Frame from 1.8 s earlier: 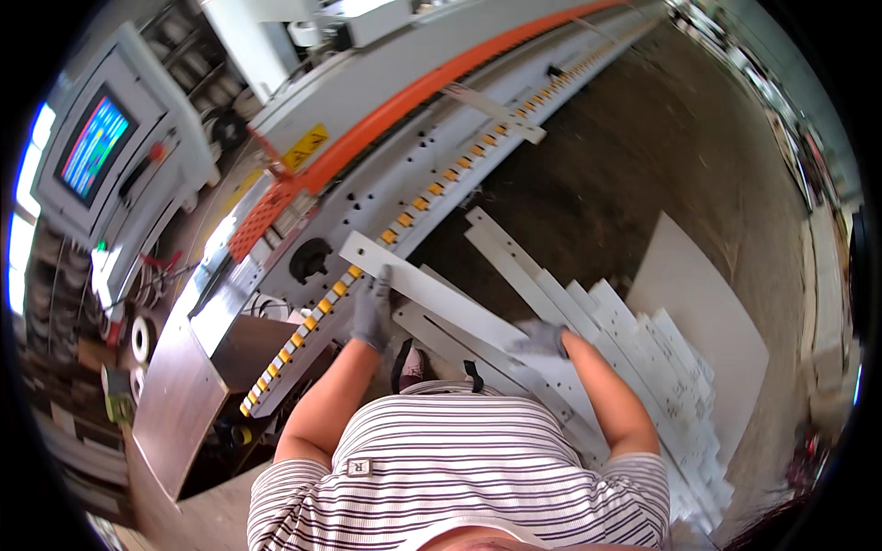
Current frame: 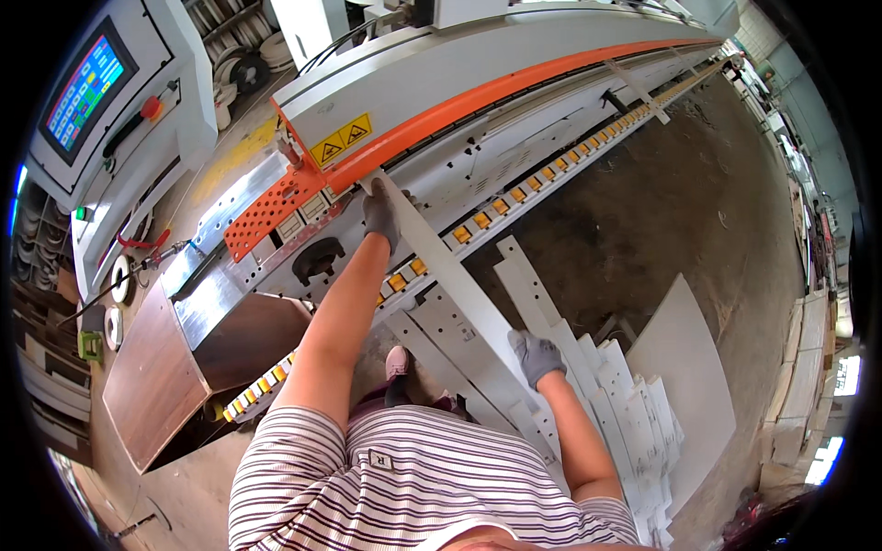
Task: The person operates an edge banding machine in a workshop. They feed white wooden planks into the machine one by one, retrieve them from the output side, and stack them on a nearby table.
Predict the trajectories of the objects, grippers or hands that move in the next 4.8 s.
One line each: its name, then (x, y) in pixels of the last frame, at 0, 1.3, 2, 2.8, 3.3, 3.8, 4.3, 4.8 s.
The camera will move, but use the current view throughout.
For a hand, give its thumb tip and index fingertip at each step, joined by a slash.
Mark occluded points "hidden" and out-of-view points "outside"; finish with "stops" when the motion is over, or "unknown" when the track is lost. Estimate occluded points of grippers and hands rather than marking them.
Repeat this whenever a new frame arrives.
long white plank: (462, 289) (714, 100) stops
short plain white plank: hidden (603, 362) (368, 308) (351, 281) (401, 254) (642, 98) stops
left hand: (377, 177)/(391, 186) (413, 333)/(422, 315) (336, 233)/(349, 240) (319, 221)/(343, 227) (362, 195)/(380, 203) (372, 188)/(375, 179) (381, 294)/(391, 279) (469, 315)/(474, 313)
right hand: (513, 333)/(522, 335) (608, 333)/(599, 321) (431, 345)/(432, 348) (402, 316)/(399, 317) (445, 296)/(442, 299) (484, 336)/(498, 321) (511, 400)/(530, 381) (472, 344)/(491, 321)

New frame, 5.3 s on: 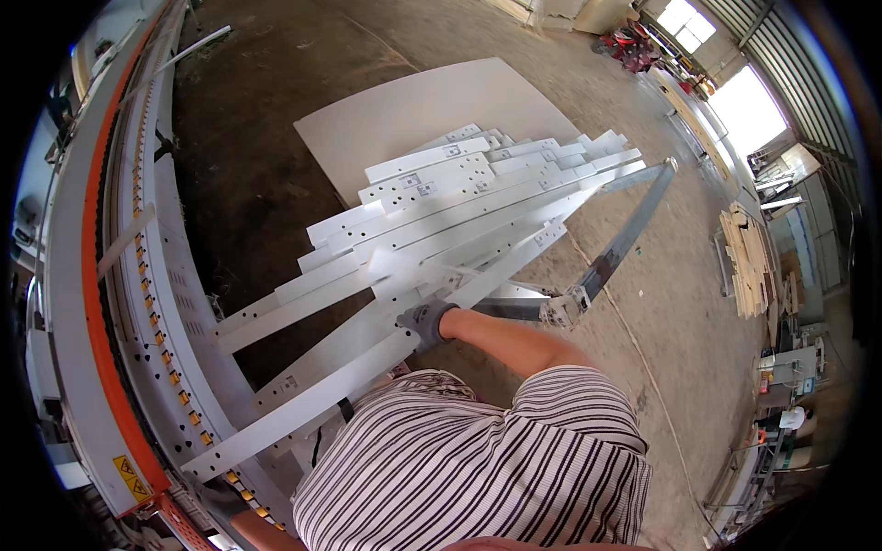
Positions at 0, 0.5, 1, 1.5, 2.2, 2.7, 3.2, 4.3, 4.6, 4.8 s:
long white drilled plank: (386, 353) (387, 357) (358, 393) (332, 447) (326, 462) (313, 452) (337, 313) (187, 158) stops
white drilled plank with label: hidden hidden hidden hidden hidden hidden hidden (502, 341) (495, 330) (337, 363)
left hand: (188, 477)/(189, 464) (184, 479)/(187, 468) (223, 502)/(225, 493) (239, 483)/(240, 476) (240, 496)/(243, 480) (233, 488)/(239, 473) (169, 424)/(178, 416) (242, 437)/(240, 426) (297, 412)/(296, 398) (357, 402)/(346, 372)
right hand: (418, 352)/(399, 325) (408, 358)/(397, 336) (422, 354)/(406, 328) (401, 388)/(381, 359) (419, 396)/(400, 370) (418, 391)/(395, 365) (313, 407)/(293, 390) (484, 363)/(496, 346) (418, 368)/(423, 339) (311, 374)/(306, 325)

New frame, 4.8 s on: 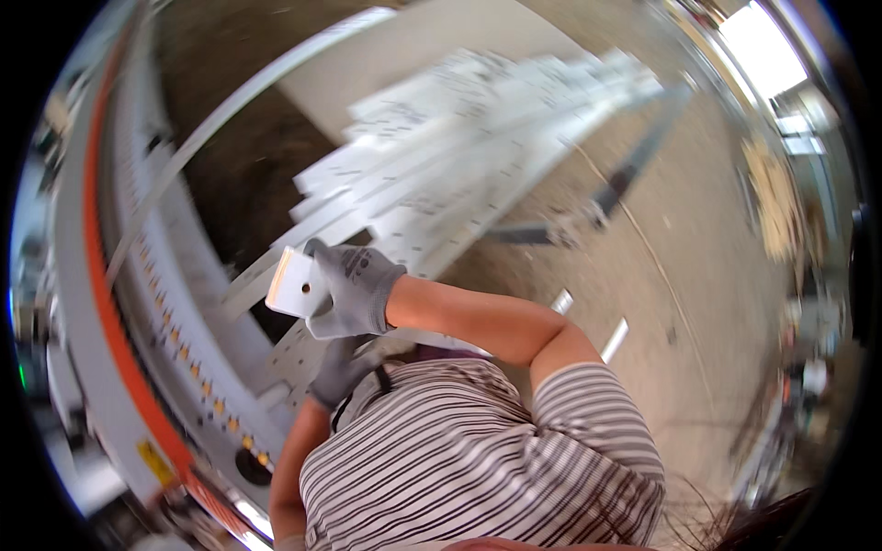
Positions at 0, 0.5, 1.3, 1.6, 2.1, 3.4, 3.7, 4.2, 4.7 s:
white drilled plank with label: (338, 303) (313, 360) (313, 391) (311, 398) (319, 405) (197, 47) stops
left hand: (375, 350)/(367, 319) (255, 376)/(262, 361) (262, 423)/(266, 414) (256, 430)/(265, 418) (266, 438)/(280, 430) (394, 381)/(389, 362) (386, 362)/(383, 347) (443, 331)/(443, 323) (477, 330)/(470, 331)
right hand: (324, 319)/(323, 269) (422, 351)/(405, 301) (409, 355)/(375, 322) (399, 369)/(364, 338) (402, 377)/(373, 354) (511, 362)/(516, 358) (494, 397)/(499, 392) (500, 425)/(496, 425) (508, 414)/(503, 421)

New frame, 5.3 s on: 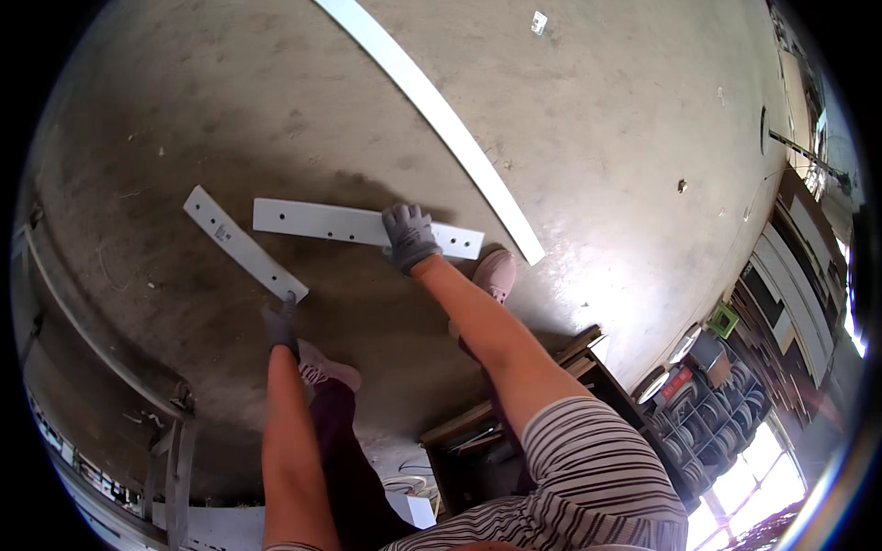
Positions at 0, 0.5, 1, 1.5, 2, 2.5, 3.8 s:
short white drilled plank: (243, 247) (239, 264) outside (369, 532) (367, 507) (413, 540) outside
medium white drilled plank: (367, 227) (457, 129) (585, 275) (112, 65) hidden (115, 471) (140, 517)
long narrow white plank: (438, 113) (435, 105) (547, 208) hidden hidden (158, 495) outside
left hand: (289, 293)/(276, 298) (290, 294)/(278, 294) (379, 464)/(345, 455) (419, 451)/(389, 449) (434, 427)/(429, 430) (467, 451)/(468, 449) outside
right hand: (390, 248)/(393, 211) (476, 188)/(498, 162) (584, 287)/(582, 278) (529, 280)/(573, 37) unknown

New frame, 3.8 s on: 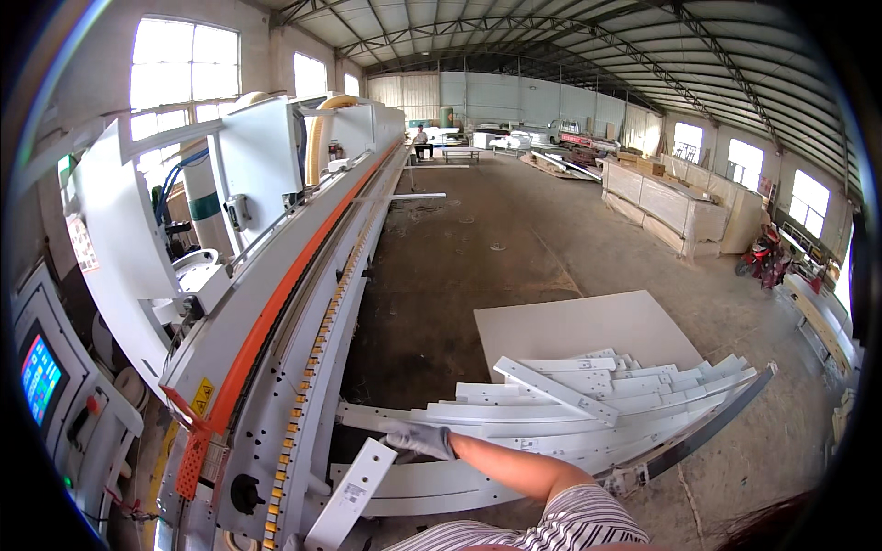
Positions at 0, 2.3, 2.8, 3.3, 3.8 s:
short white drilled plank: (350, 496) (288, 446) (296, 338) stops
medium white drilled plank: (557, 390) (557, 390) (557, 390) (542, 394) (376, 468)
left hand: outside/(306, 540) (255, 450)/(251, 457) (266, 500)/(267, 498) outside (339, 496)/(343, 492)
right hand: (388, 439)/(379, 433) (333, 465)/(337, 477) (518, 442)/(524, 428) (573, 422)/(579, 405) (448, 485)/(435, 457)

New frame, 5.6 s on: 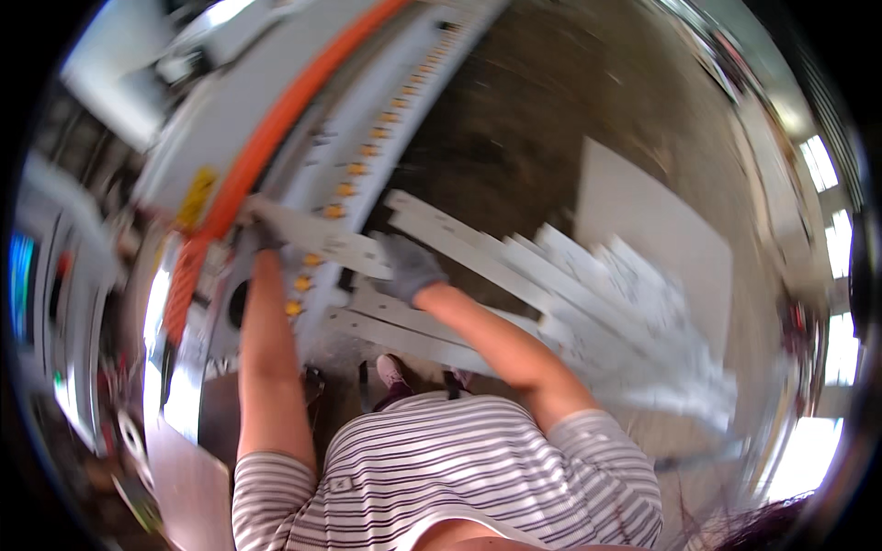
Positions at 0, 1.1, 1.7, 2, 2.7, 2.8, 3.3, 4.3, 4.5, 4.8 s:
medium white drilled plank: (320, 237) (418, 99) stops
long narrow white plank: hidden (524, 307) (366, 352) (347, 352) (337, 349) (336, 334) (453, 223) (631, 139) stops
long white plank with holes: hidden hidden hidden hidden hidden hidden hidden (601, 319) (581, 319) (575, 323)
left hand: (264, 217)/(252, 215) (379, 310)/(376, 285) (249, 268)/(259, 267) (243, 262)/(259, 260) (242, 266)/(258, 275) (246, 257)/(262, 266) (272, 182)/(277, 192) (338, 291)/(342, 288) (371, 289)/(375, 275) (407, 286)/(406, 277)
right hand: (372, 284)/(374, 240) (519, 301)/(500, 283) (472, 331)/(483, 324) (446, 333)/(462, 329) (451, 337)/(465, 334) (454, 328)/(468, 326) (443, 260)/(445, 253) (517, 293)/(525, 272) (480, 292)/(484, 262) (426, 299)/(424, 286)

